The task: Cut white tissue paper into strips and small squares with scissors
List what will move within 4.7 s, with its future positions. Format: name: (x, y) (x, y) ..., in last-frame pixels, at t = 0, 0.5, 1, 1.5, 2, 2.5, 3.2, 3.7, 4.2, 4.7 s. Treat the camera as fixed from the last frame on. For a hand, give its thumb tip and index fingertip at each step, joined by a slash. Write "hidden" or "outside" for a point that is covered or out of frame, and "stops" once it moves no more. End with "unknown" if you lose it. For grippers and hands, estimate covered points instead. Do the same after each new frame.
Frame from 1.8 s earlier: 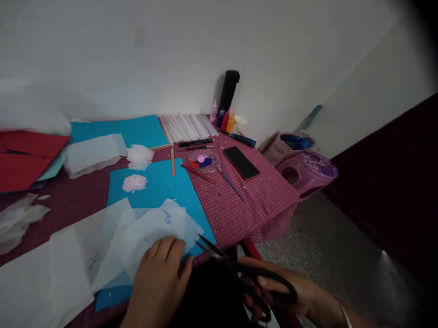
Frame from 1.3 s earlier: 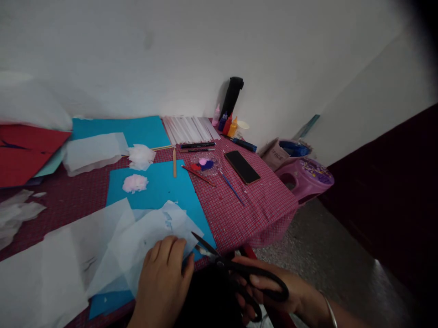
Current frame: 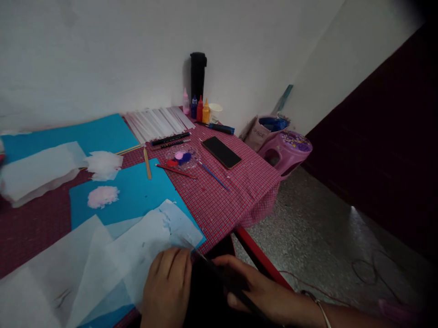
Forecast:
black scissors: (222, 278) (215, 274) (213, 267) (206, 260) (213, 257) (214, 251) (219, 247) (221, 250) (220, 244) (207, 245)
white tissue paper sheet: (157, 239) (155, 239) (156, 238) (157, 236) (163, 246) (165, 253) (170, 241) (156, 246) (159, 243) (157, 241)
left hand: (185, 263)/(193, 256) (188, 257)/(192, 252) (183, 257)/(187, 250) (182, 260)/(187, 251) (191, 271)/(198, 266) (158, 208)/(160, 196) (164, 221)/(163, 224) (156, 217)/(158, 216) (162, 221)/(164, 222) (161, 224)/(161, 228)
right hand: (227, 309)/(212, 271) (217, 302)/(206, 273) (220, 282)/(203, 270) (209, 276)/(204, 266) (220, 272)/(208, 267) (219, 268)/(207, 258) (231, 274)/(212, 249) (234, 280)/(212, 255) (232, 269)/(210, 248) (213, 266)/(201, 247)

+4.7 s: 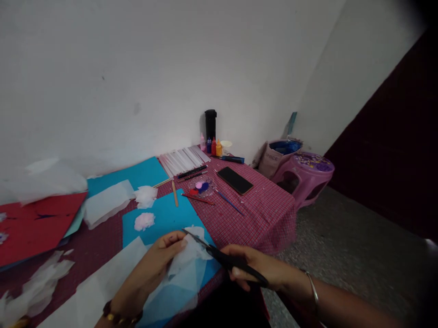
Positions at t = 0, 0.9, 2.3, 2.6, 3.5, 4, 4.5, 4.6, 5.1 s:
black scissors: (226, 261) (255, 265) (263, 313) (262, 314) (262, 317) (260, 311) (257, 305) (257, 302) (253, 299)
white tissue paper sheet: (186, 255) (174, 245) (203, 267) (203, 268) (202, 269) (210, 278) (210, 278) (213, 279) (219, 288)
left hand: (189, 240)/(189, 245) (193, 246)/(196, 246) (218, 311)/(226, 303) (219, 312)/(227, 304) (219, 310)/(227, 304) (229, 327)/(238, 319) (232, 327)/(240, 321) outside/(243, 325) outside
right hand: (232, 276)/(222, 265) (266, 280)/(249, 276) outside/(253, 322) outside/(254, 321) outside/(255, 324) outside/(249, 314) (263, 326)/(252, 316) (264, 322)/(252, 314) (256, 313)/(250, 308)

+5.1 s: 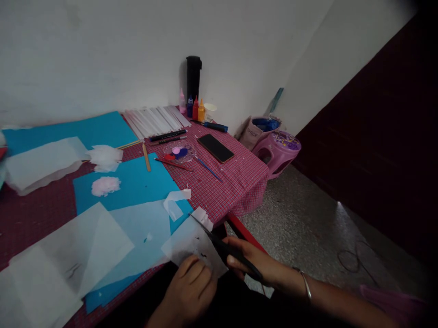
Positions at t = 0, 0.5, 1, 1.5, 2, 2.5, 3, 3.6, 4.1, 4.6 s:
black scissors: (224, 250) (235, 215) (232, 241) (229, 256) (221, 258) (220, 257) (221, 258) (219, 256) (211, 254) (210, 251)
white tissue paper sheet: (193, 244) (184, 235) (158, 224) (165, 233) (165, 233) (165, 234) (176, 242) (177, 242) (180, 244) (181, 244)
left hand: (213, 276)/(218, 277) (171, 234)/(172, 238) (152, 237)/(155, 237) (187, 252)/(188, 248) (180, 261)/(187, 256) (181, 263)/(189, 257) (197, 272)/(206, 269) (200, 272)/(206, 270) (204, 275)/(209, 279) (206, 275)/(210, 280)
right hand: (227, 260)/(221, 256) (241, 216)/(227, 223) (250, 257)/(224, 247) (239, 275)/(219, 263) (230, 277)/(214, 264) (230, 276)/(217, 267) (229, 276)/(216, 263) (227, 273)/(216, 263) (218, 271)/(208, 259) (213, 266)/(208, 259)

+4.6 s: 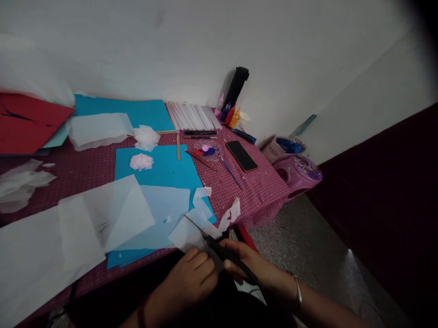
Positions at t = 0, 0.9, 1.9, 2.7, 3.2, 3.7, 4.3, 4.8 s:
black scissors: (222, 251) (225, 240) (227, 253) (235, 216) (170, 147) (150, 140) (175, 171) (196, 213)
white tissue paper sheet: (194, 235) (153, 191) (155, 225) (149, 228) (139, 196) (140, 169) (85, 187) (118, 209)
white tissue strip: hidden (212, 214) (212, 214) (210, 221) (204, 221) stops
left hand: (213, 272)/(214, 279) (153, 173)/(149, 176) (160, 232)/(159, 227) (148, 213)/(144, 199) (151, 165)/(149, 153) (129, 144)/(144, 154) (83, 181)/(85, 178) (132, 232)/(141, 216)
right hand: (226, 266)/(216, 258) (235, 251)/(214, 250) (233, 269)/(214, 257) (235, 242)/(219, 213) (163, 159)/(165, 155) (143, 153)/(147, 146) (173, 187)/(159, 167) (198, 230)/(184, 219)

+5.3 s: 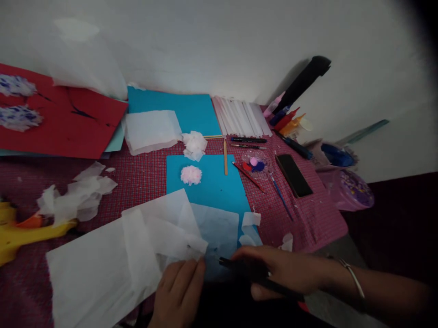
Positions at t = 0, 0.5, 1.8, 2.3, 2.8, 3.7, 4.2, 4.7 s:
black scissors: (248, 271) (247, 273) (295, 222) (290, 230) (266, 241) (112, 250) (64, 250) (56, 235)
white tissue paper sheet: (177, 241) (181, 240) (228, 219) (226, 225) (149, 203) outside outside outside
left hand: (192, 280)/(205, 262) (198, 277)/(210, 263) (225, 230)/(217, 231) (225, 241)/(217, 241) (139, 222)/(139, 200) outside outside outside
right hand: (256, 306)/(231, 268) (257, 308)/(238, 278) (304, 235)/(279, 225) (306, 249)/(274, 232) (282, 262)/(245, 230) (118, 254)/(108, 276) (36, 269)/(54, 294) (30, 274)/(42, 266)

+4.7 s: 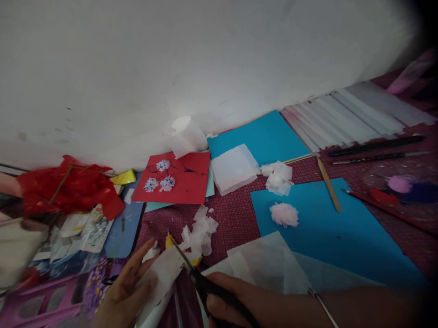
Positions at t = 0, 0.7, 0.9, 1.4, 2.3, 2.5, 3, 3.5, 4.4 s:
black scissors: (205, 286) (213, 272) (212, 269) (215, 282) (214, 292) (214, 286) (227, 285) (262, 273) (225, 286)
white tissue paper sheet: (163, 273) (167, 257) (169, 256) (168, 252) (178, 267) (179, 263) (201, 233) (201, 233) (183, 254)
left hand: (160, 275)/(150, 242) (160, 256)/(157, 233) (161, 256)/(159, 234) (167, 250)/(164, 229) (178, 257)/(176, 235) (179, 253)/(177, 234) (170, 248)/(173, 244) (201, 237)/(200, 234) (181, 253)/(179, 261)
right hand: outside/(202, 308) (215, 271)/(206, 283) (214, 267)/(207, 278) (218, 299)/(216, 307) (214, 307)/(216, 313) (209, 300)/(216, 305) (230, 288)/(228, 306) (262, 278)/(264, 289) (223, 306)/(232, 294)

